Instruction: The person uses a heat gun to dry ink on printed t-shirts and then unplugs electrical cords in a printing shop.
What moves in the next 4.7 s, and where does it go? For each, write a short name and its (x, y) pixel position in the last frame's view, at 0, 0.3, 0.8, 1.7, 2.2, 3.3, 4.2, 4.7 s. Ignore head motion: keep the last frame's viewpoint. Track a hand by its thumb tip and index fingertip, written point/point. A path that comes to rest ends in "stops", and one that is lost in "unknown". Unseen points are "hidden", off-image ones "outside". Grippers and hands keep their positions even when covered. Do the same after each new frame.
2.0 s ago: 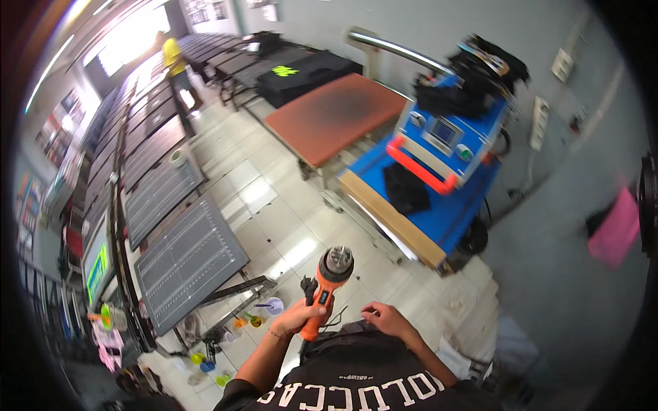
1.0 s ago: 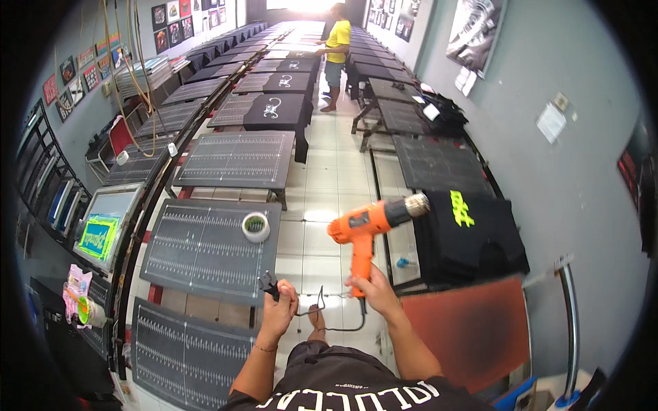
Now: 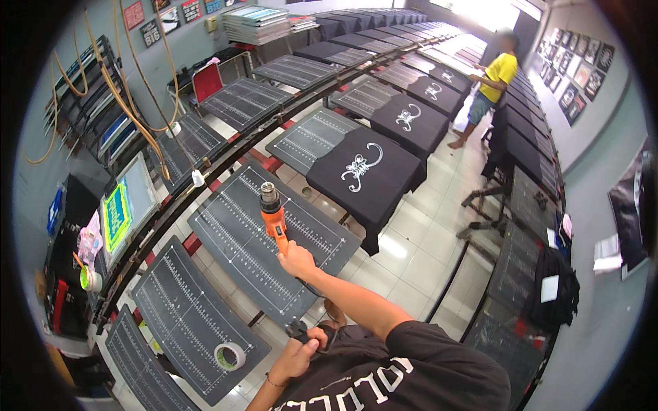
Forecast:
white extension socket on a brown cord: (197, 178) (197, 178) (197, 178) (251, 285) (307, 249) (325, 237) (312, 232) (328, 227)
left hand: (316, 340)/(321, 347) (298, 284)/(308, 295) (278, 267)/(277, 271) (219, 271)/(235, 275) (267, 232)/(287, 237) (277, 221)/(310, 222) (268, 215)/(298, 212) (285, 208)/(319, 206)
right hand: (279, 253)/(291, 250) (278, 250)/(291, 247) (292, 269)/(292, 279) (320, 279)/(326, 289) (353, 259)/(369, 271) (353, 258)/(351, 259) (366, 231)/(390, 241) (361, 232)/(384, 244)

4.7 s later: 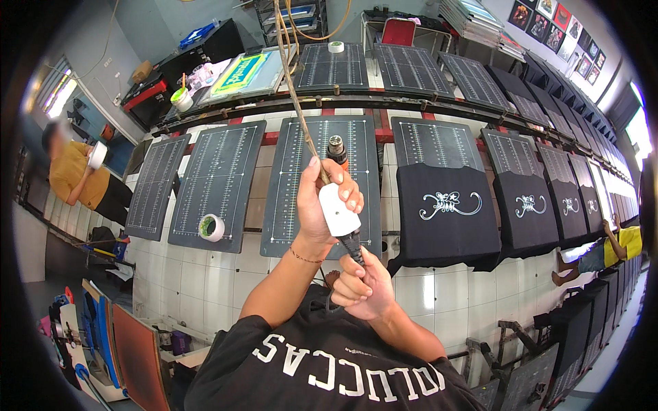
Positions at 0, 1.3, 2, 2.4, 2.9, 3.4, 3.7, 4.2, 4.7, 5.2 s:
orange heat gun with black cord: (337, 158) (340, 176) (384, 209) (436, 286) (501, 277) (519, 218) (519, 199) (508, 190) (506, 190) (529, 205)
white extension socket on a brown cord: (338, 211) (286, 232) (292, 176) stops
left hand: (309, 158)/(335, 183) (283, 227)/(298, 228) (297, 231)/(298, 243) (298, 228)/(300, 240) (289, 232)/(281, 230) (533, 231)/(538, 222) (556, 256)/(573, 238) (454, 274)/(451, 272) (454, 273)/(456, 268) (451, 275)/(465, 260)
right hand: (362, 244)/(362, 274) (343, 190)/(346, 192) (381, 240)/(396, 227) (414, 319)/(430, 304) (477, 300)/(487, 284) (511, 248)/(511, 239) (513, 227)/(512, 218) (505, 213)/(498, 213) (498, 214)/(491, 215) (521, 229)/(513, 231)

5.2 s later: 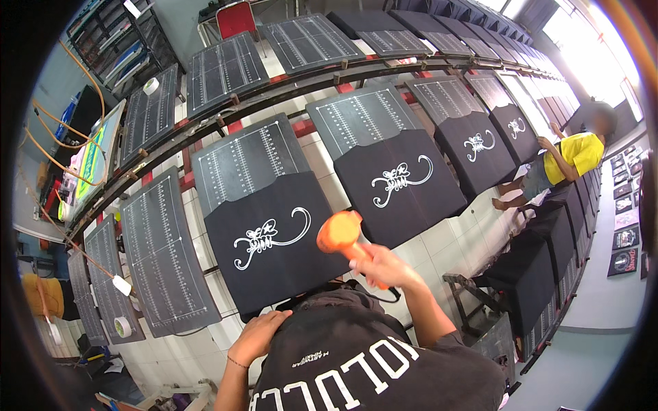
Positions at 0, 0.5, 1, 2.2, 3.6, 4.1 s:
orange heat gun with black cord: (341, 235) (417, 150) (375, 179) (306, 198) (298, 198) (296, 196)
left hand: (275, 334)/(288, 312) (290, 329)/(283, 308) (276, 353)/(275, 329) (199, 292)/(202, 290) (236, 279)/(229, 274) (236, 279)/(229, 274)
right hand: (354, 259)/(353, 254) (415, 165)/(412, 169) (374, 202)/(372, 208) (317, 229)/(322, 235) (310, 230)/(317, 237) (308, 226)/(315, 232)

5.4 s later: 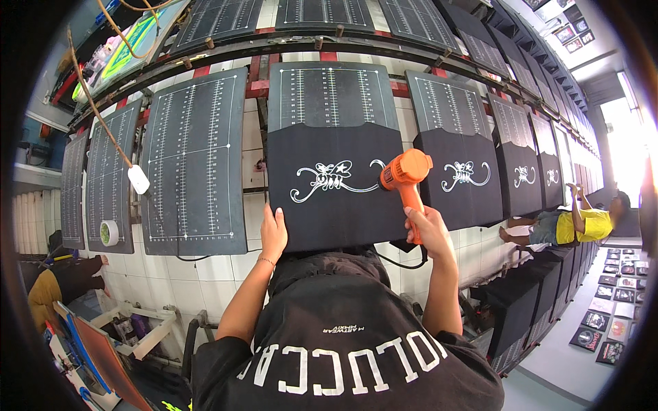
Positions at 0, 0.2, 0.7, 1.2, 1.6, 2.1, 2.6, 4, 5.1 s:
orange heat gun with black cord: (406, 174) (403, 177) (381, 180) (360, 171) (374, 151) (363, 151) (359, 160) (336, 152) (331, 166)
left hand: (279, 210)/(271, 201) (278, 211)/(270, 202) (248, 222)/(245, 222) (248, 219)/(245, 227) (251, 219)/(247, 226) (250, 219)/(247, 227) (251, 219)/(247, 227) (247, 222)/(245, 230) (228, 220)/(222, 222)
right hand: (407, 208)/(407, 218) (406, 212)/(406, 221) (391, 219)/(387, 219) (377, 205)/(380, 213) (383, 187)/(384, 195) (378, 182)/(375, 189) (371, 195)/(373, 203) (354, 183)/(356, 190) (345, 202)/(349, 210)

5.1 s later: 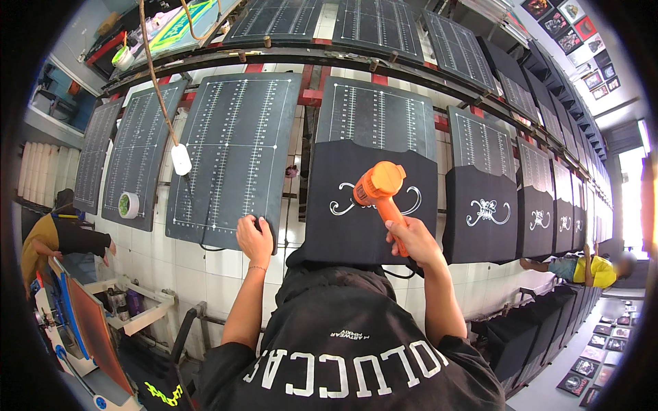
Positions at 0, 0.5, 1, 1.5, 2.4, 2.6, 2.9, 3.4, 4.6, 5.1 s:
orange heat gun with black cord: (379, 186) (382, 191) (365, 201) (352, 191) (358, 200) (369, 197) (363, 200) (372, 195) (254, 173) (198, 201)
left hand: (261, 219)/(255, 220) (261, 218)/(255, 219) (262, 219)/(255, 220) (261, 219)/(255, 220) (261, 219)/(255, 219) (264, 219)/(261, 221) (268, 213)/(260, 213) (269, 213)/(261, 212) (245, 332)/(248, 332) (132, 351)/(130, 357)
right hand: (388, 221)/(389, 230) (386, 227)/(385, 236) (375, 237)/(376, 246) (364, 227)/(368, 236) (373, 235)/(376, 244) (380, 232)/(381, 238) (381, 231)/(377, 229) (382, 230)/(381, 213) (258, 199)/(271, 180) (181, 170)/(194, 148)

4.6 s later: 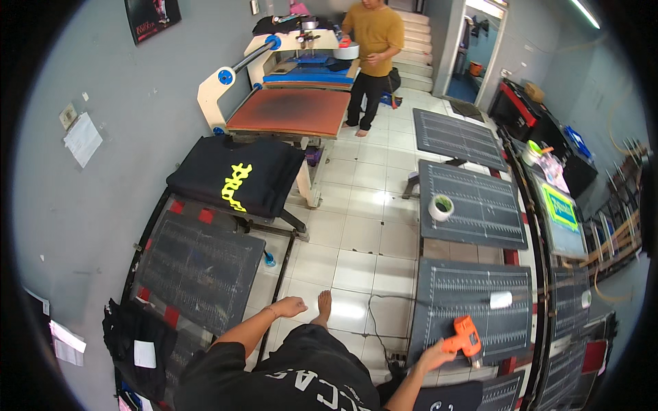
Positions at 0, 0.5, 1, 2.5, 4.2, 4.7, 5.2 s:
orange heat gun with black cord: (465, 338) (466, 311) hidden hidden hidden hidden hidden
low wooden stand with black cooker: hidden hidden hidden (337, 44) (314, 113) (319, 115) (326, 105)
left hand: (306, 308)/(302, 307) (290, 163)/(283, 155) (349, 115)/(346, 112) (352, 46)/(350, 47) unknown
right hand: (442, 341)/(455, 349) (494, 299)/(508, 311) (419, 124)/(421, 123) (359, 103)/(359, 106) (313, 132)/(313, 135) (320, 131)/(320, 134) (328, 110)/(328, 113)

